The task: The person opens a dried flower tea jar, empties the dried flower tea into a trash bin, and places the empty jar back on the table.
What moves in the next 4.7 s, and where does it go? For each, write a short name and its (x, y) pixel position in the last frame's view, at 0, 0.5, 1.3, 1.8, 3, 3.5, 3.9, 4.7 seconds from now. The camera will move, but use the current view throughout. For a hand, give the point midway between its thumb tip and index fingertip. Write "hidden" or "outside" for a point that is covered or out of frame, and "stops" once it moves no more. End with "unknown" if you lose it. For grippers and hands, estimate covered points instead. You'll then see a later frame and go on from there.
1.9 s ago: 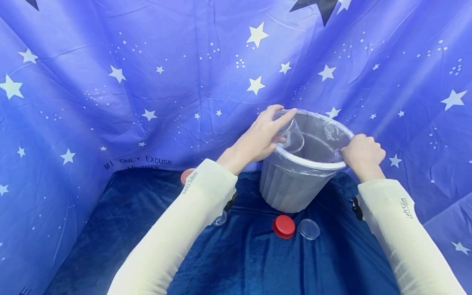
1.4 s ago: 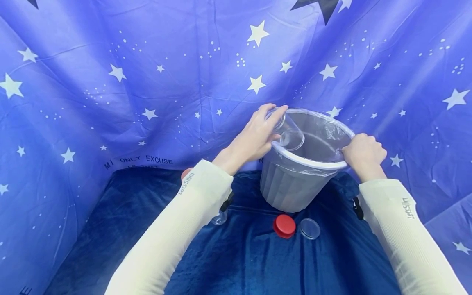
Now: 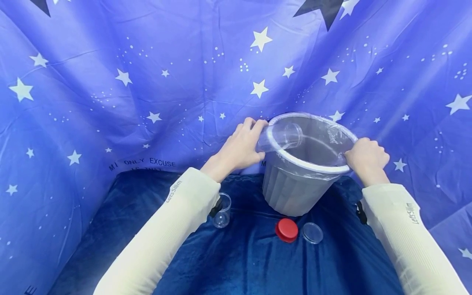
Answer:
empty clear plastic jar: (279, 138) (278, 140) (267, 144) (264, 146) (248, 138) (241, 144) (232, 147) (214, 143)
left hand: (271, 138) (271, 143) (273, 146) (273, 147) (252, 140) (244, 146) (235, 149) (219, 145)

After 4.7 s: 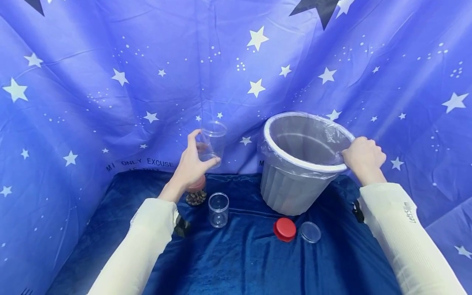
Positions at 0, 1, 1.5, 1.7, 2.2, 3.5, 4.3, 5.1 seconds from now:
empty clear plastic jar: (211, 143) (194, 152) (186, 166) (183, 177) (182, 192) (181, 216) stops
left hand: (216, 145) (198, 154) (189, 168) (188, 179) (187, 194) (189, 218) stops

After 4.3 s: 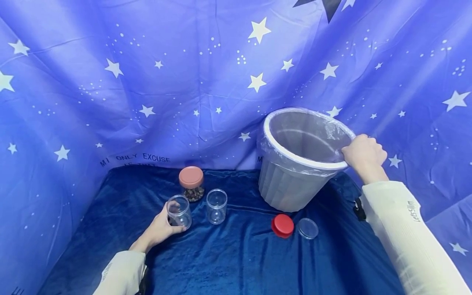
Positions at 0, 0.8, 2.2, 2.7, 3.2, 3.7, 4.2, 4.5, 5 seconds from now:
left hand: (187, 217) (188, 218) (165, 203) (164, 185) (170, 179) (183, 177) (188, 177) (189, 177) (193, 179)
right hand: (362, 146) (368, 140) (369, 133) (333, 128) (304, 132) (276, 139) (258, 155) (254, 169) (256, 183)

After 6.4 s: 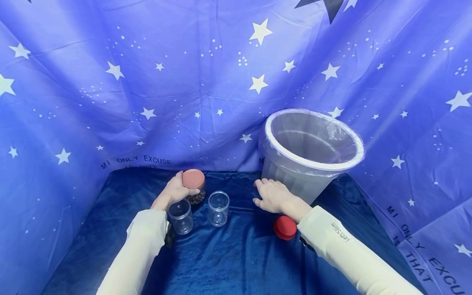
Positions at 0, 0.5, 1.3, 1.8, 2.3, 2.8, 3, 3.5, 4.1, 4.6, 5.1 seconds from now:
pink-lidded jar of dried flower tea: (194, 187) (194, 189) (195, 181) (200, 177) (215, 180) (216, 179) (217, 179) (219, 184) (221, 187) (229, 196) (234, 201)
left hand: (196, 181) (197, 187) (201, 176) (209, 171) (223, 177) (227, 177) (228, 178) (229, 184) (226, 189) (235, 198) (242, 201)
right hand: (262, 194) (253, 198) (248, 189) (238, 176) (229, 174) (227, 174) (227, 174) (229, 178) (233, 181) (241, 187) (246, 187)

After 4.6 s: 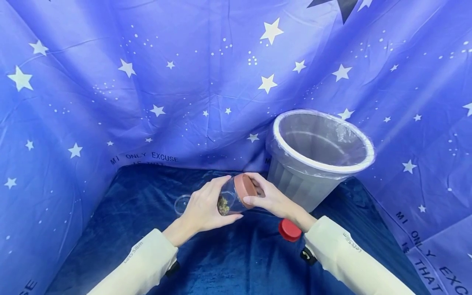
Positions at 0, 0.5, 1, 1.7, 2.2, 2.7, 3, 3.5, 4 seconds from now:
pink-lidded jar of dried flower tea: (235, 195) (241, 200) (247, 206) (254, 212) (255, 215) stops
left hand: (241, 197) (248, 201) (255, 205) (262, 210) (264, 214) (265, 216) (265, 214) (268, 214) (263, 214)
right hand: (248, 187) (252, 187) (255, 191) (263, 196) (265, 201) (266, 200) (262, 198) stops

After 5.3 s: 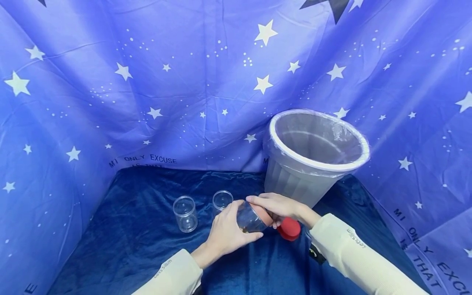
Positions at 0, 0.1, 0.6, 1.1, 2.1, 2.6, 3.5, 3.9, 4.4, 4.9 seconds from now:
right hand: (259, 207) (260, 208) (257, 207) (259, 202) (265, 205) (261, 209) (265, 198) (261, 202) (258, 208) (258, 206)

